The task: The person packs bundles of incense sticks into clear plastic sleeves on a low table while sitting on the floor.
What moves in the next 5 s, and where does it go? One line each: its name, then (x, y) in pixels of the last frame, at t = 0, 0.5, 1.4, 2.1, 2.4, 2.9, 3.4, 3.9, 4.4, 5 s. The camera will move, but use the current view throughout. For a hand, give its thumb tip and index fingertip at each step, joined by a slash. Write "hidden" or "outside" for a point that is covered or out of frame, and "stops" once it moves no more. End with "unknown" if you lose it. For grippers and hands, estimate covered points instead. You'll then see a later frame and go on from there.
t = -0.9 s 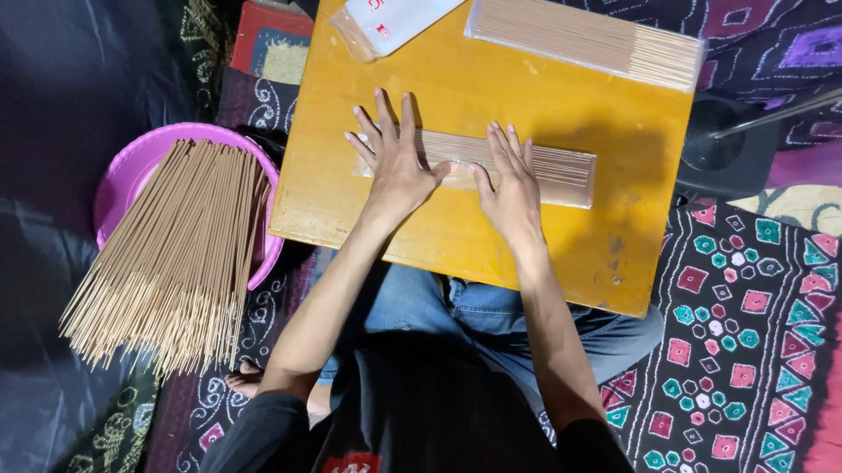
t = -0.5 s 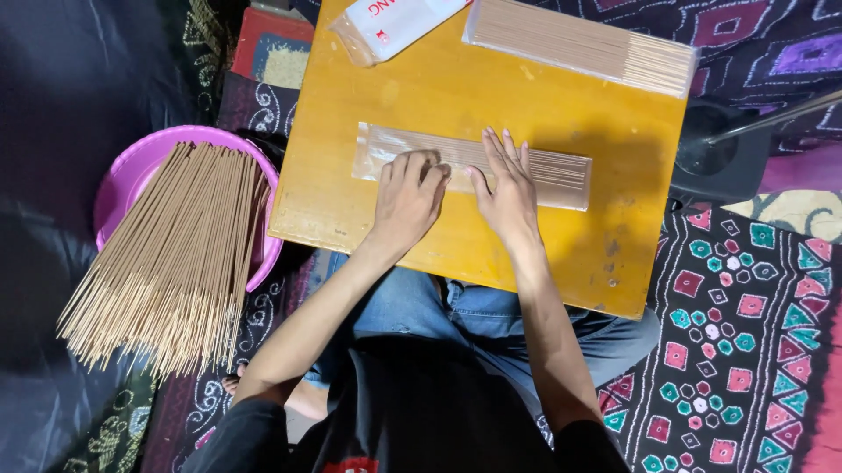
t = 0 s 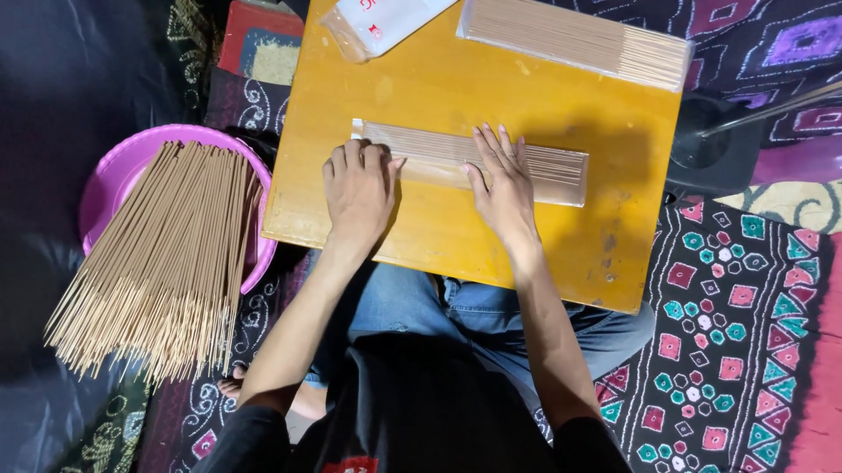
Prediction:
left hand: (400, 164)/(377, 157) (453, 164)/(454, 134) (458, 166)/(453, 127) (518, 184)/(513, 140) stops
right hand: (466, 168)/(473, 132) (466, 168)/(474, 131) (486, 169)/(499, 135) (578, 169)/(620, 144) (580, 166)/(629, 142) (601, 173)/(640, 154) (591, 182)/(630, 163) (581, 193)/(624, 173) (591, 199)/(632, 182) (580, 198)/(630, 175)

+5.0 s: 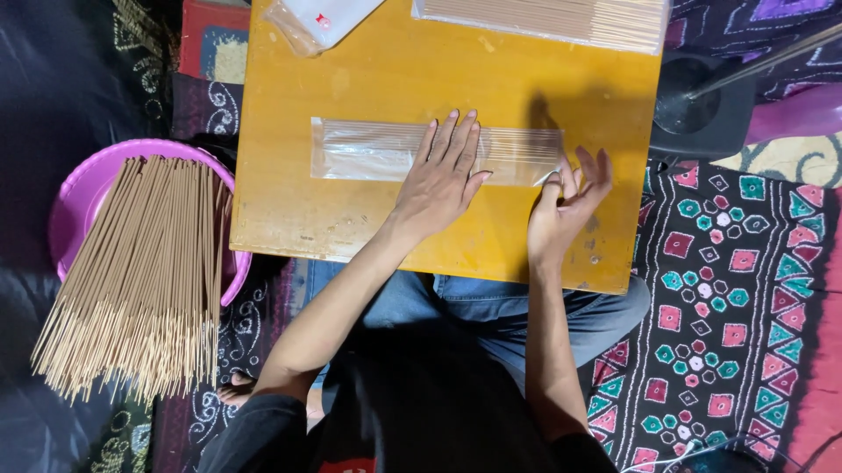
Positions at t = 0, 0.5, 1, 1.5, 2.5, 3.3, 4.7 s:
left hand: (490, 174)/(479, 127) (490, 175)/(479, 127) (490, 175)/(477, 128) (489, 177)/(477, 129) (422, 172)/(417, 161) (394, 153)/(387, 119) (393, 152)/(382, 116)
right hand: (556, 181)/(606, 153) (544, 177)/(601, 141) (545, 164)/(600, 131) (540, 163)/(596, 128) (454, 177)/(437, 166) (454, 176)/(437, 166) (412, 149)/(413, 138)

